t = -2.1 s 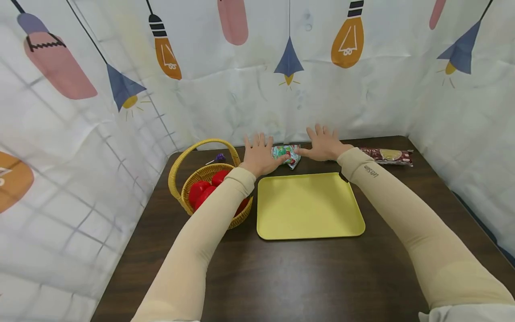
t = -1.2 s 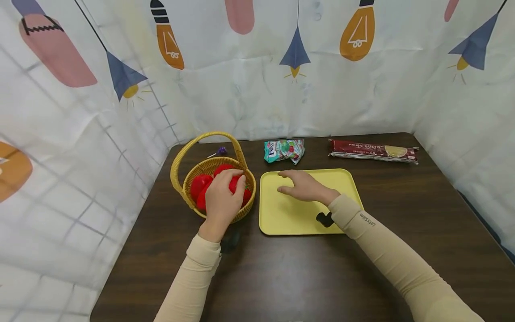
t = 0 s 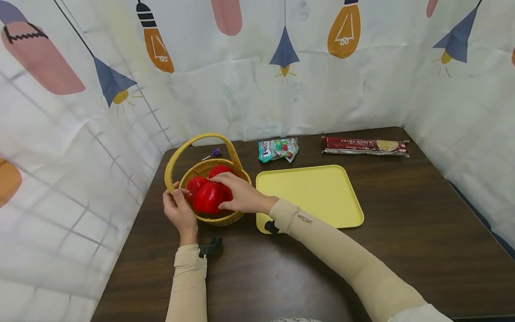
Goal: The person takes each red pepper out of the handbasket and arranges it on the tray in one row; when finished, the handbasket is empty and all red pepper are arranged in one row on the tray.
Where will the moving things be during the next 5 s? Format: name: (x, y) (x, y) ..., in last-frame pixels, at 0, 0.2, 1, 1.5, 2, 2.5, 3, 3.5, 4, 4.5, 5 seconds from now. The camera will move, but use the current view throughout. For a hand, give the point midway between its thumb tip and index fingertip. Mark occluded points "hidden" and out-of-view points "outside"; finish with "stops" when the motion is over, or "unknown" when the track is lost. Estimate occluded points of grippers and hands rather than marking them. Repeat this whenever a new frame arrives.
red bell pepper: (209, 199) (207, 199) (207, 199) (220, 190) (241, 183) (258, 172) (268, 174) (269, 176) (267, 175) (263, 177) (263, 176)
right hand: (205, 195) (197, 198) (196, 201) (209, 191) (229, 181) (252, 171) (261, 171) stops

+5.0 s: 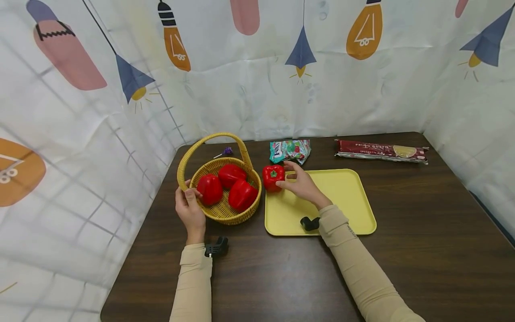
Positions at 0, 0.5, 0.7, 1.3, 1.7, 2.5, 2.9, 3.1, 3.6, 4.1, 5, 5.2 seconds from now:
red bell pepper: (242, 196) (242, 196) (242, 196) (231, 203) (230, 203) (225, 197) (230, 192) (239, 189) (266, 181) (291, 163) (305, 171) (303, 174)
right hand: (272, 171) (258, 167) (242, 176) (226, 191) (223, 201) (221, 197) (226, 189) (236, 187) (256, 176) (284, 159) (295, 167) (293, 171)

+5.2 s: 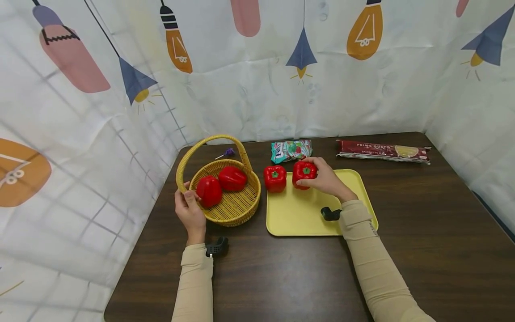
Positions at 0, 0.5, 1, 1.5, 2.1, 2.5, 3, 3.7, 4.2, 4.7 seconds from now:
right hand: (294, 171) (289, 173) (291, 173) (290, 173) (291, 159) (263, 172) (223, 187) (214, 178) stops

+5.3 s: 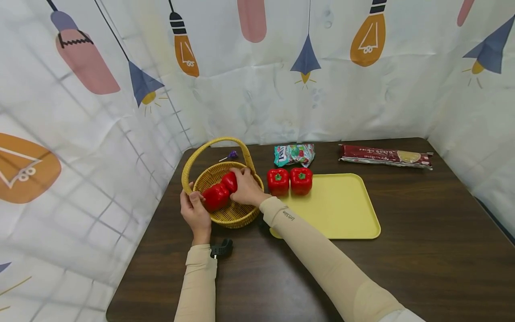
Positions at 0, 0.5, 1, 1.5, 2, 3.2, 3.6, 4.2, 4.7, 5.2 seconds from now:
red bell pepper: (232, 182) (232, 183) (234, 179) (243, 181) (273, 182) (326, 162) (333, 172) (330, 179) (328, 179) (325, 181)
right hand: (222, 182) (221, 182) (224, 177) (234, 180) (266, 179) (323, 161) (330, 171) (327, 179) (322, 177) (321, 177)

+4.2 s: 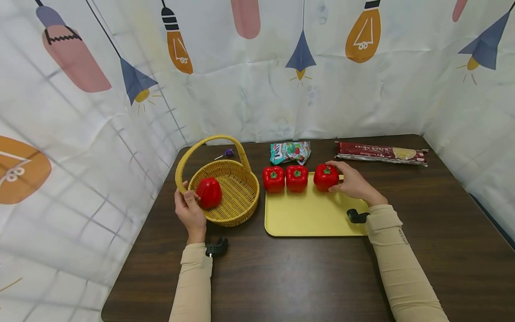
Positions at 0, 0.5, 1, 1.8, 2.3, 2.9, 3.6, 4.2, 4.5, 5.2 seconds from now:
right hand: (323, 177) (317, 174) (316, 175) (323, 162) (261, 179) (216, 195) (204, 189) (202, 191) (204, 195) (206, 188)

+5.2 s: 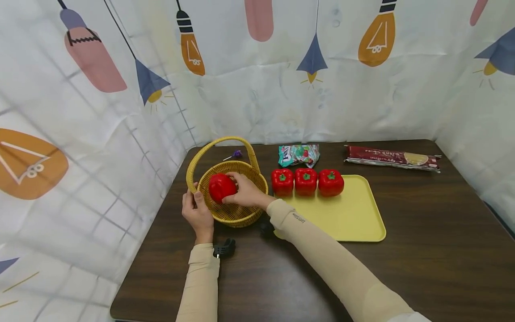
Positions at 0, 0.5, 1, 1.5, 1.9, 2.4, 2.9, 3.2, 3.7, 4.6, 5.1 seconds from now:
red bell pepper: (222, 189) (239, 185) (263, 186) (295, 178) (316, 170) (342, 163) (361, 163) (364, 167) (365, 175) (359, 181) (359, 181)
right hand: (215, 188) (234, 184) (259, 184) (296, 172) (317, 165) (341, 158) (358, 156) (360, 161) (358, 168) (350, 176) (351, 177)

